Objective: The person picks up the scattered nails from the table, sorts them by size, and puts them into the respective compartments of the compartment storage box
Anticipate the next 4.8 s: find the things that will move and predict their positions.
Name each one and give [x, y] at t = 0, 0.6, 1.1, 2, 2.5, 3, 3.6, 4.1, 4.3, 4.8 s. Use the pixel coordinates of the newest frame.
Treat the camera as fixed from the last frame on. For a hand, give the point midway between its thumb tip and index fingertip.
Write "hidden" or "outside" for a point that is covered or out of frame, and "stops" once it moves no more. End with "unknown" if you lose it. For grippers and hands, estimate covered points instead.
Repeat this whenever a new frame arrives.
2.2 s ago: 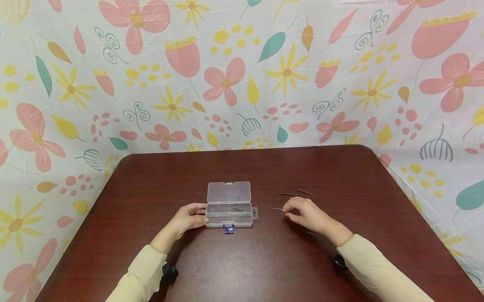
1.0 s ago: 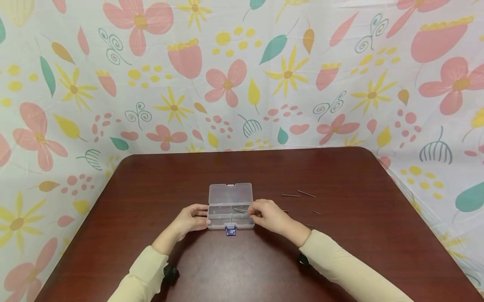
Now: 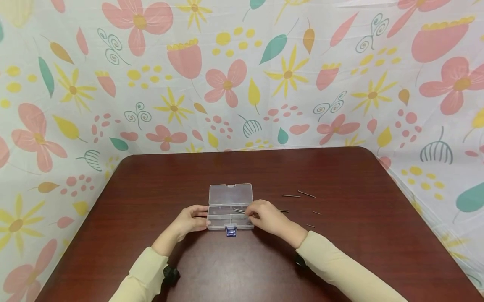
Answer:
right hand: [256, 217] [275, 216] [293, 219] [318, 232] [322, 234] [323, 235] [328, 237] [320, 234] [320, 234] [316, 233]

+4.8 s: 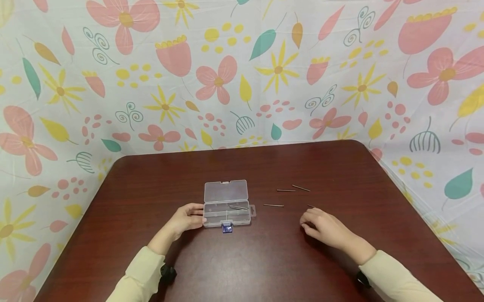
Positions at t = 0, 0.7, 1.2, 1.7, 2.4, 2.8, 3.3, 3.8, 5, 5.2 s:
short metal nail: [302, 225] [288, 219] [275, 217] [260, 212] [243, 212] [240, 213] [240, 213] [244, 215] stops
right hand: [310, 226] [295, 220] [283, 217] [268, 213] [251, 210] [246, 212] [248, 211] [259, 211] [299, 209] [304, 212]

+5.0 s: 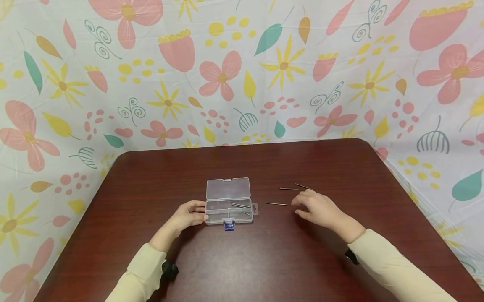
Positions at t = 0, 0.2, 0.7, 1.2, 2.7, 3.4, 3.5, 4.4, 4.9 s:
short metal nail: [307, 217] [307, 217] [307, 217] [307, 217] [302, 214] [286, 213] [284, 213] [257, 210] [249, 210]
right hand: [303, 209] [307, 212] [314, 216] [317, 217] [311, 214] [295, 213] [292, 212] [266, 209] [257, 210]

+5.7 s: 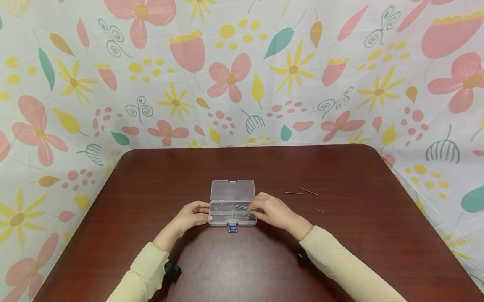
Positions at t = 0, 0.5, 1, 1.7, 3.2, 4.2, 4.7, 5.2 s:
right hand: [258, 212] [265, 209] [279, 205] [307, 202] [327, 211] [330, 213] [324, 212] [319, 213]

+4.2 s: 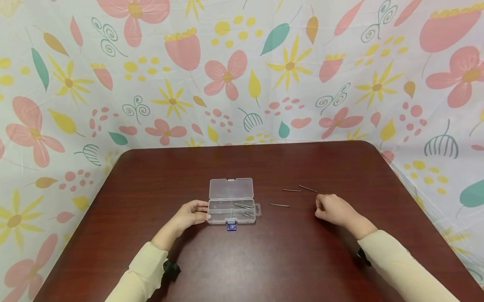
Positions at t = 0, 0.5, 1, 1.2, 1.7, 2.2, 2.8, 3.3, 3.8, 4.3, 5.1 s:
short metal nail: [318, 209] [315, 209] [309, 211] [307, 211] [300, 212] [292, 213] [273, 212] [261, 212] [252, 212] [245, 213] hidden
right hand: [328, 211] [323, 210] [317, 211] [315, 211] [307, 212] [300, 214] [282, 212] [269, 212] [260, 212] [253, 213] [268, 205]

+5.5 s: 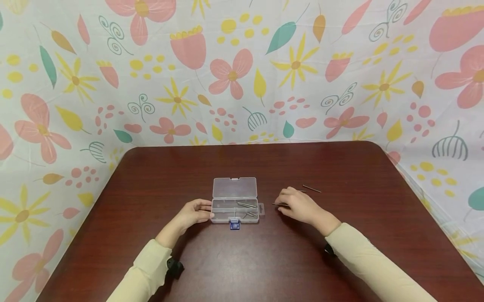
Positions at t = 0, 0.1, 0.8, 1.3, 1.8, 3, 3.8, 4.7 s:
long metal nail: [279, 205] [279, 205] [283, 205] [284, 205] [285, 204] [283, 199] [270, 198] [251, 201]
right hand: [285, 206] [288, 207] [301, 208] [304, 208] [304, 209] [302, 202] [289, 202] [269, 203]

